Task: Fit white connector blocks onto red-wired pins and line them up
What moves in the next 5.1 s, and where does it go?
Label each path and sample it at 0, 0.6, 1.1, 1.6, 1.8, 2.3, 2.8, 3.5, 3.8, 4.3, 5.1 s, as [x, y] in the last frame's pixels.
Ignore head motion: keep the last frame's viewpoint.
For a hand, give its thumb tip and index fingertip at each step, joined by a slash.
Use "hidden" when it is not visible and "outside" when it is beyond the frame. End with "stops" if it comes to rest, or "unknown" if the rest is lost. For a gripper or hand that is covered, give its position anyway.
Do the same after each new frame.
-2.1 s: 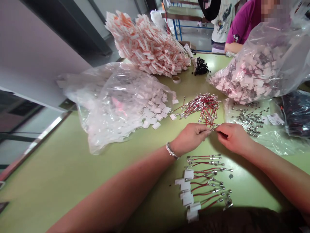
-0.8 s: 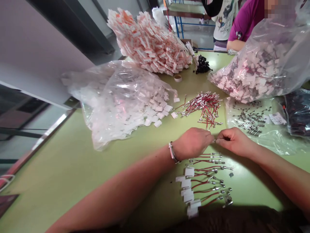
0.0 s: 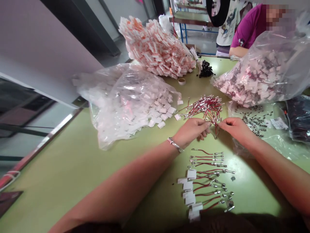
red wire with metal terminals: [213, 124] [211, 129] [207, 120] [208, 125] [211, 126] [213, 129] [212, 130] [206, 149] stops
red wire with metal terminals: hidden hidden hidden hidden hidden hidden hidden [207, 119] [213, 126] [214, 128] [214, 133]
left hand: [212, 124]/[210, 133] [215, 123]/[215, 127] [211, 121]/[208, 129] [213, 125]/[209, 130] [216, 126]/[211, 131] [218, 130]/[213, 137] [215, 131]/[210, 139] [212, 120]/[213, 125] [216, 127]/[216, 129] [217, 130]/[216, 133] [214, 134]/[217, 137]
right hand: [218, 123]/[222, 131] [210, 135]/[211, 142] [241, 116]/[244, 122] [240, 123]/[241, 126] [230, 124]/[228, 126] [219, 131]/[220, 135] [215, 134]/[216, 138] [237, 119]/[237, 122] [224, 126]/[221, 127] [219, 131]/[221, 136] [218, 133]/[224, 140]

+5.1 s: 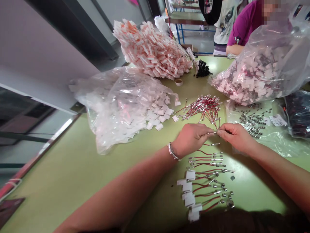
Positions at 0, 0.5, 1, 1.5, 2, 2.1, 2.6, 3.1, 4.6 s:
red wire with metal terminals: [212, 133] [207, 132] [206, 146] stops
red wire with metal terminals: hidden hidden [211, 123] [221, 113] [200, 116] [201, 116] [208, 124] [211, 127] [212, 128]
left hand: [212, 134]/[215, 137] [204, 117]/[208, 117] [211, 130]/[215, 113] [193, 107]/[199, 108] [202, 113]/[203, 118] [204, 114]/[205, 120] [210, 125]/[212, 131] [210, 128]/[211, 134] [212, 130]/[211, 139]
right hand: [216, 133]/[222, 140] [218, 133]/[220, 138] [215, 127]/[212, 126] [230, 116]/[229, 118] [231, 114]/[229, 114] [238, 110]/[237, 111] [218, 126]/[215, 126] [217, 130]/[215, 133] [216, 130]/[213, 132]

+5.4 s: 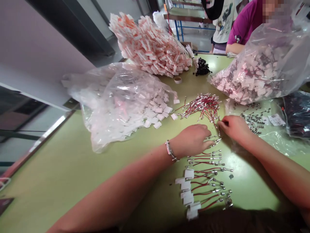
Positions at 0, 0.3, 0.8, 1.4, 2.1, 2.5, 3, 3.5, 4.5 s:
red wire with metal terminals: hidden [210, 122] [196, 116] [202, 119] [212, 135] [209, 137] [199, 142] stops
red wire with metal terminals: hidden hidden hidden hidden hidden [209, 112] [210, 112] [208, 117] [200, 114]
left hand: [214, 140]/[206, 141] [210, 125]/[208, 133] [198, 109]/[199, 116] [206, 120]/[206, 124] [212, 135]/[211, 138] [214, 135]/[206, 142] [206, 118]/[206, 123] [209, 119]/[210, 122] [205, 115]/[206, 122]
right hand: [219, 121]/[223, 127] [222, 122]/[222, 126] [236, 113]/[233, 115] [231, 117]/[228, 117] [217, 137]/[217, 142] [210, 115]/[212, 117] [211, 110]/[215, 115] [209, 119]/[216, 125] [252, 110]/[252, 115]

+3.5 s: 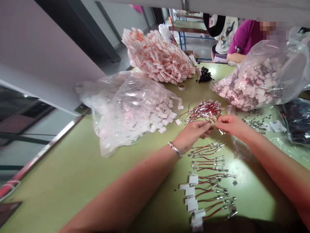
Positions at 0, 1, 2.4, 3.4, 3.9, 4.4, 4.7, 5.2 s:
red wire with metal terminals: [212, 123] [205, 120] [214, 136] [208, 145] hidden hidden hidden hidden
left hand: [214, 124]/[214, 128] [210, 121]/[210, 127] [213, 138]/[215, 143] [210, 123]/[213, 130] [217, 132]/[216, 135] [217, 134]/[216, 138] [217, 137]/[217, 141] [210, 120]/[210, 124]
right hand: [213, 124]/[220, 130] [254, 116]/[254, 120] [220, 140]/[220, 144] [240, 123]/[240, 124] [226, 129]/[224, 131] [221, 134]/[221, 137] [220, 138]/[222, 143] [218, 137]/[215, 137]

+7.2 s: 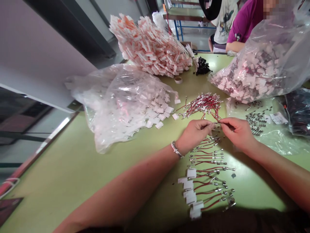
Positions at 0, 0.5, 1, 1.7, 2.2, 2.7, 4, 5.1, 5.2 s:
red wire with metal terminals: [213, 124] [214, 125] [214, 128] [204, 123] stops
white connector block: hidden hidden hidden hidden [157, 118] hidden [196, 147] [186, 169] [186, 169]
red wire with metal terminals: hidden hidden hidden hidden hidden [208, 133] [201, 149] [200, 173] [200, 173]
left hand: [215, 126]/[215, 133] [215, 126]/[215, 133] [214, 129]/[214, 128] [203, 155]/[205, 133] [166, 121]/[165, 122] [162, 126]/[167, 119] [199, 142]/[200, 141] [177, 125]/[180, 123] [181, 127]/[184, 124]
right hand: [221, 126]/[216, 125] [221, 126]/[218, 125] [220, 130]/[218, 131] [213, 156]/[213, 155] [217, 137]/[217, 140] [214, 134]/[207, 132] [203, 148]/[205, 153] [210, 138]/[210, 140] [210, 137]/[210, 139]

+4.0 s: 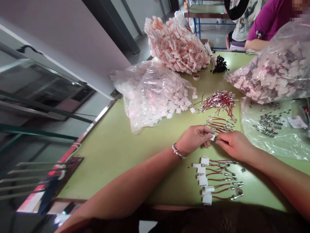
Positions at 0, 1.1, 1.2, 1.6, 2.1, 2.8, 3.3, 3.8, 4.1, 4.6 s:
white connector block: [213, 137] [203, 155] stops
white connector block: hidden [193, 117] [196, 118] [209, 128] [212, 133] [205, 153] [206, 148] stops
white connector block: hidden hidden hidden hidden hidden hidden [189, 107] [207, 129] [208, 130] [209, 132]
red wire with metal terminals: [218, 139] [217, 158] stops
red wire with metal terminals: hidden [219, 132] [218, 133] [219, 131] [218, 135] [215, 154] [219, 153] stops
red wire with metal terminals: hidden hidden hidden hidden hidden hidden [215, 136] [218, 129] [217, 131] [217, 133]
left hand: [214, 135]/[214, 134] [194, 118]/[197, 117] [198, 120]/[201, 118] [211, 130]/[212, 126] [212, 135]/[215, 130] [185, 110]/[190, 104] [189, 110]/[191, 108] [208, 128]/[211, 124] [210, 131]/[214, 126] [210, 131]/[215, 128]
right hand: [217, 141]/[218, 146] [223, 133]/[223, 135] [223, 132]/[223, 134] [221, 133]/[220, 137] [221, 136]/[221, 141] [211, 151]/[212, 157] [219, 137]/[220, 139] [222, 132]/[220, 133] [220, 133]/[217, 136] [221, 134]/[220, 137]

